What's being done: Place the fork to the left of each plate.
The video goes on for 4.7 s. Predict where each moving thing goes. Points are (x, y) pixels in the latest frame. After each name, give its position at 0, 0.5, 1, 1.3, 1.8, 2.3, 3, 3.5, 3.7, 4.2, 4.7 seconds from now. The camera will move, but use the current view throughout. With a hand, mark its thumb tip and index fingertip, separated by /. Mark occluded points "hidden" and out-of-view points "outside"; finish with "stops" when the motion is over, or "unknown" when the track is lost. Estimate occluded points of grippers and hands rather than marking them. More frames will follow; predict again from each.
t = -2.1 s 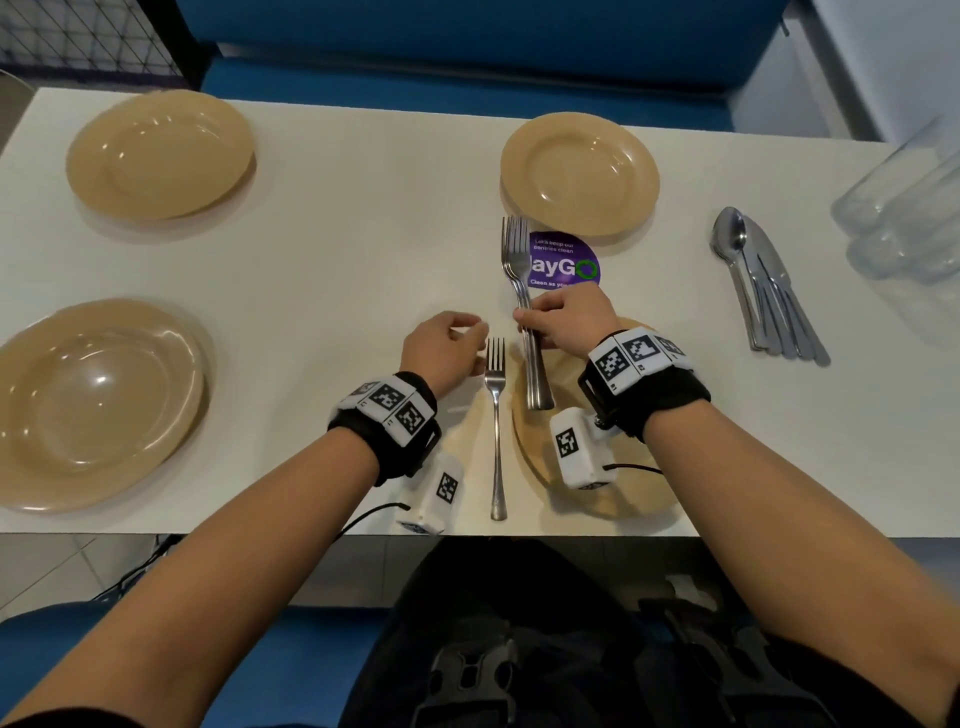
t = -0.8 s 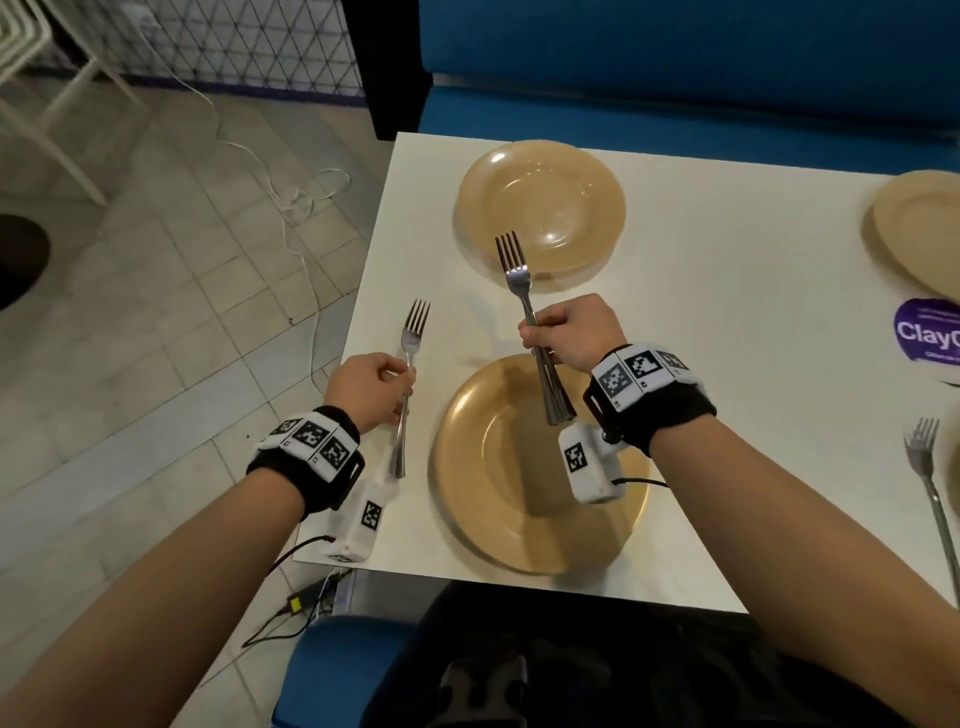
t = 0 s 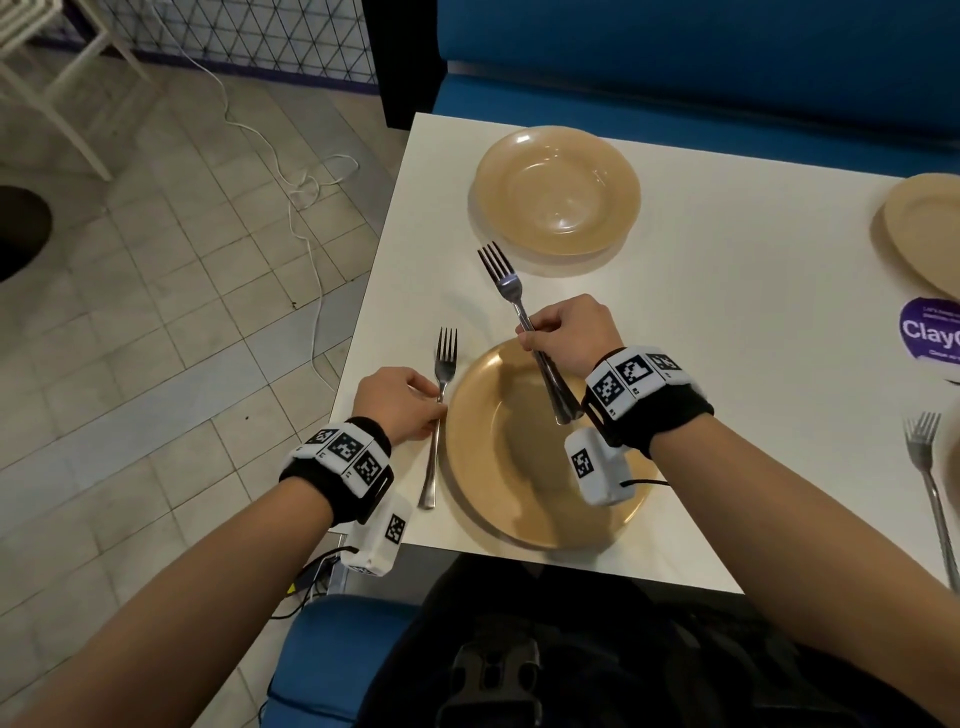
silver fork: (530, 330) (529, 334) (528, 335) (528, 337) (529, 341) (529, 337) (735, 248) outside outside outside outside
silver fork: (530, 330) (529, 334) (528, 335) (528, 337) (529, 341) (529, 337) (733, 248) (951, 262) outside outside outside
left hand: (446, 408)/(439, 397) (436, 418)/(435, 401) (429, 419)/(431, 404) (435, 425)/(435, 408) (433, 425)/(434, 409) (429, 393)/(427, 385) (717, 261)/(745, 298) (946, 280)/(944, 305) outside/(959, 293) outside outside
right hand: (522, 335)/(519, 327) (525, 336)/(518, 329) (522, 337)/(517, 327) (521, 340)/(518, 330) (521, 343)/(518, 334) (520, 340)/(517, 331) (715, 249)/(728, 253) outside outside outside outside

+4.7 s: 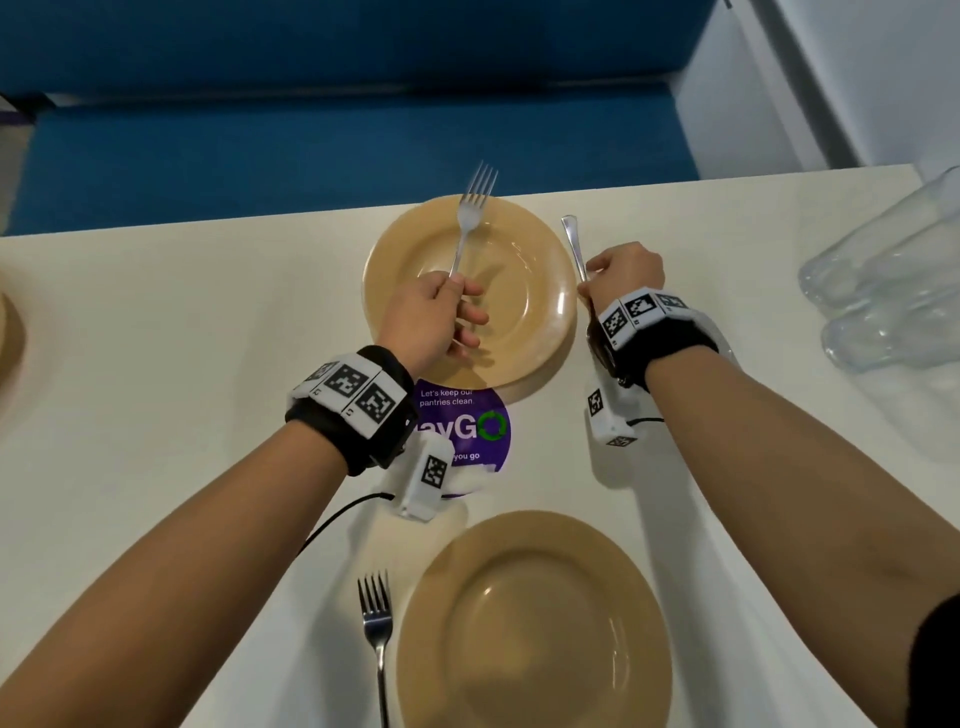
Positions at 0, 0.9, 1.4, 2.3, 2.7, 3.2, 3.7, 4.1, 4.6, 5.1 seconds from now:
silver fork: (583, 276) (579, 270) (584, 269) (579, 271) (579, 271) (579, 254) stops
silver fork: (458, 258) (454, 253) (464, 263) (460, 265) (453, 274) (281, 345) outside (55, 357) (63, 350) (39, 336)
left hand: (454, 273)/(479, 290) (452, 268)/(476, 285) (466, 271)/(486, 279) (457, 274)/(478, 280) (454, 277)/(470, 283) (288, 341)/(274, 362) outside outside/(24, 324) (43, 365)/(74, 357) (18, 350)/(47, 346)
right hand: (583, 285)/(592, 267) (596, 281)/(585, 257) (600, 280)/(590, 258) (596, 281)/(583, 260) (587, 259)/(590, 245) (300, 341)/(283, 320) (12, 391)/(21, 389) (58, 363)/(72, 363) (78, 356)/(89, 348) (54, 341)/(62, 331)

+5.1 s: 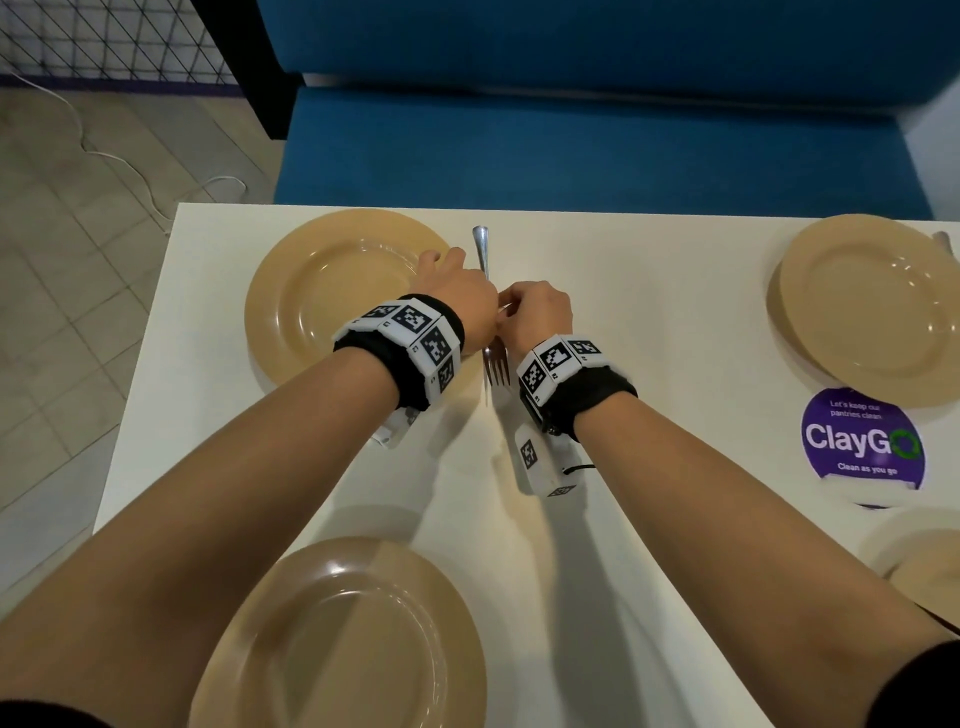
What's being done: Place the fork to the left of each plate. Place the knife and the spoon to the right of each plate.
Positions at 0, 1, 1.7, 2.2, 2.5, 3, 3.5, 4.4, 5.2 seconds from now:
left hand: (478, 315)/(479, 314) (486, 301)/(477, 312) (491, 288)/(497, 273) (723, 313)/(724, 276) outside outside outside outside outside
right hand: (503, 311)/(495, 302) (506, 314)/(492, 304) (501, 316)/(502, 304) (768, 317)/(782, 292) outside outside outside outside outside

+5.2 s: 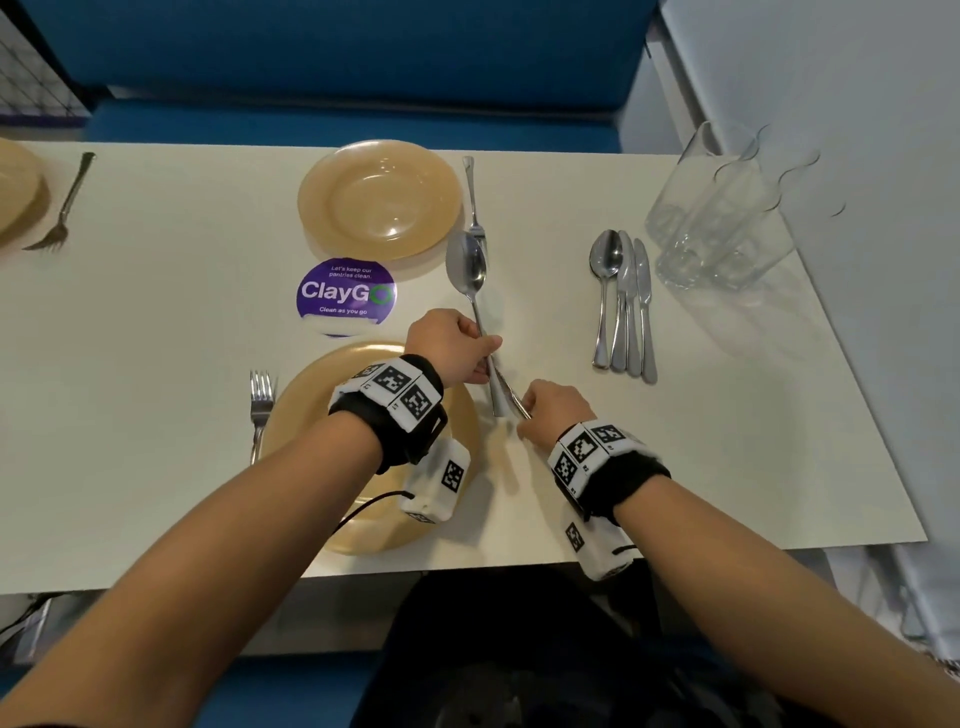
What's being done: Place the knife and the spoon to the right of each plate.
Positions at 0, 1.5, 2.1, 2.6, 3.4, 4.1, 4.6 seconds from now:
silver table knife: (514, 398) (504, 423) (502, 441) (499, 441) (496, 439) (497, 443) (497, 453)
silver spoon: (478, 321) (529, 431) (525, 446) (520, 446) (518, 445) (520, 448) (521, 454)
left hand: (498, 335)/(483, 340) (511, 454)/(493, 422) (509, 463)/(497, 439) (502, 459)/(494, 438) (504, 453)/(495, 441) (504, 460)/(495, 445) (545, 398)/(532, 362)
right hand: (527, 422)/(529, 408) (518, 430)/(520, 417) (514, 445)/(522, 429) (511, 451)/(515, 429) (510, 450)/(512, 426) (511, 451)/(515, 428) (557, 389)/(567, 374)

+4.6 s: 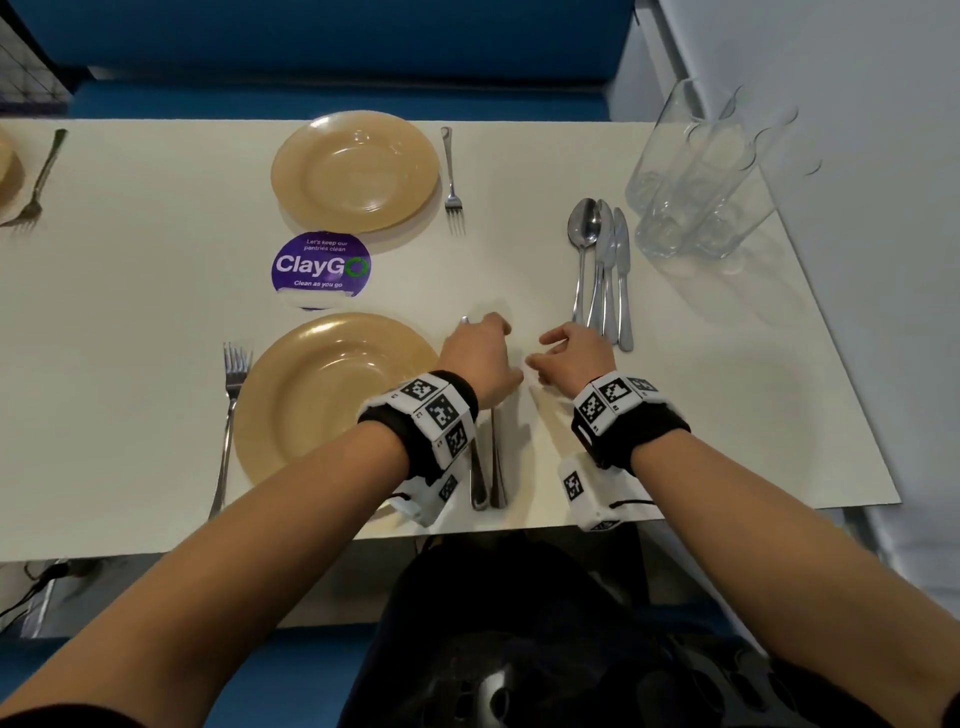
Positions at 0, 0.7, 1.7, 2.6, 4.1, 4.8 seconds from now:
silver table knife: (622, 279) (624, 272) (641, 240) (95, 296) outside outside
silver spoon: (581, 266) (582, 262) (569, 247) (14, 260) outside outside
left hand: (516, 364)/(503, 330) (576, 276)/(571, 280) (574, 263)/(569, 279) (41, 270)/(44, 277) outside outside
right hand: (530, 357)/(541, 343) (620, 292)/(627, 302) (645, 275)/(648, 265) (106, 334)/(107, 323) (14, 377)/(6, 381) outside/(16, 411)

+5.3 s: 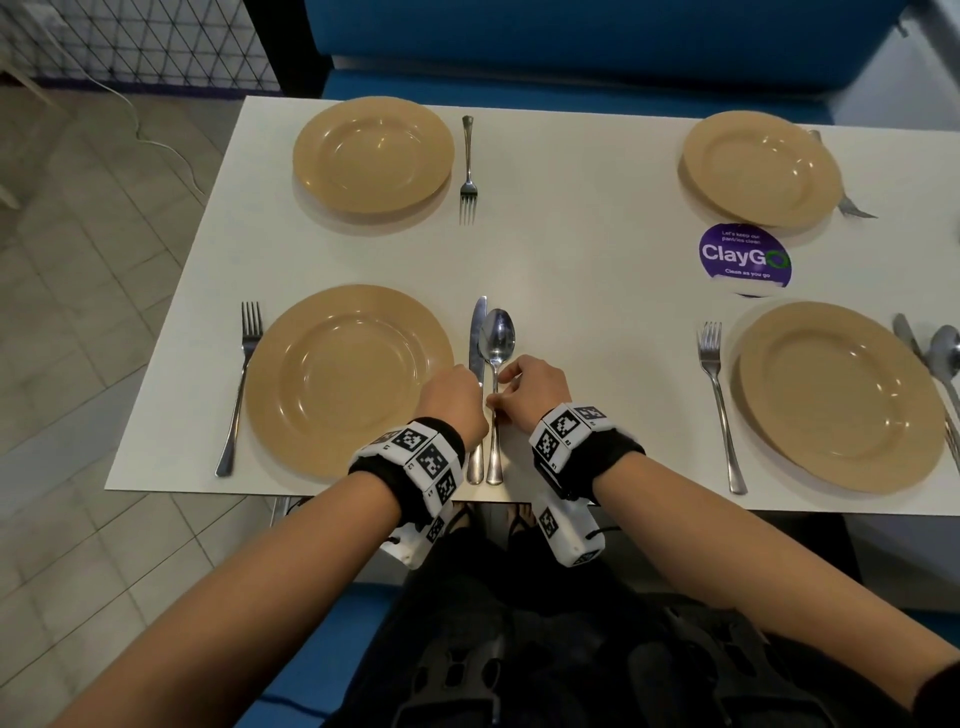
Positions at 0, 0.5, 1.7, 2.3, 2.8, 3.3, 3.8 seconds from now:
left hand: (479, 405)/(469, 391) (474, 408)/(466, 393) (481, 405)/(470, 389) (496, 381)/(485, 363) (745, 249)/(737, 226) outside outside
right hand: (489, 396)/(499, 379) (488, 397)/(498, 378) (491, 400)/(499, 379) (501, 370)/(511, 350) (762, 241)/(769, 236) outside outside

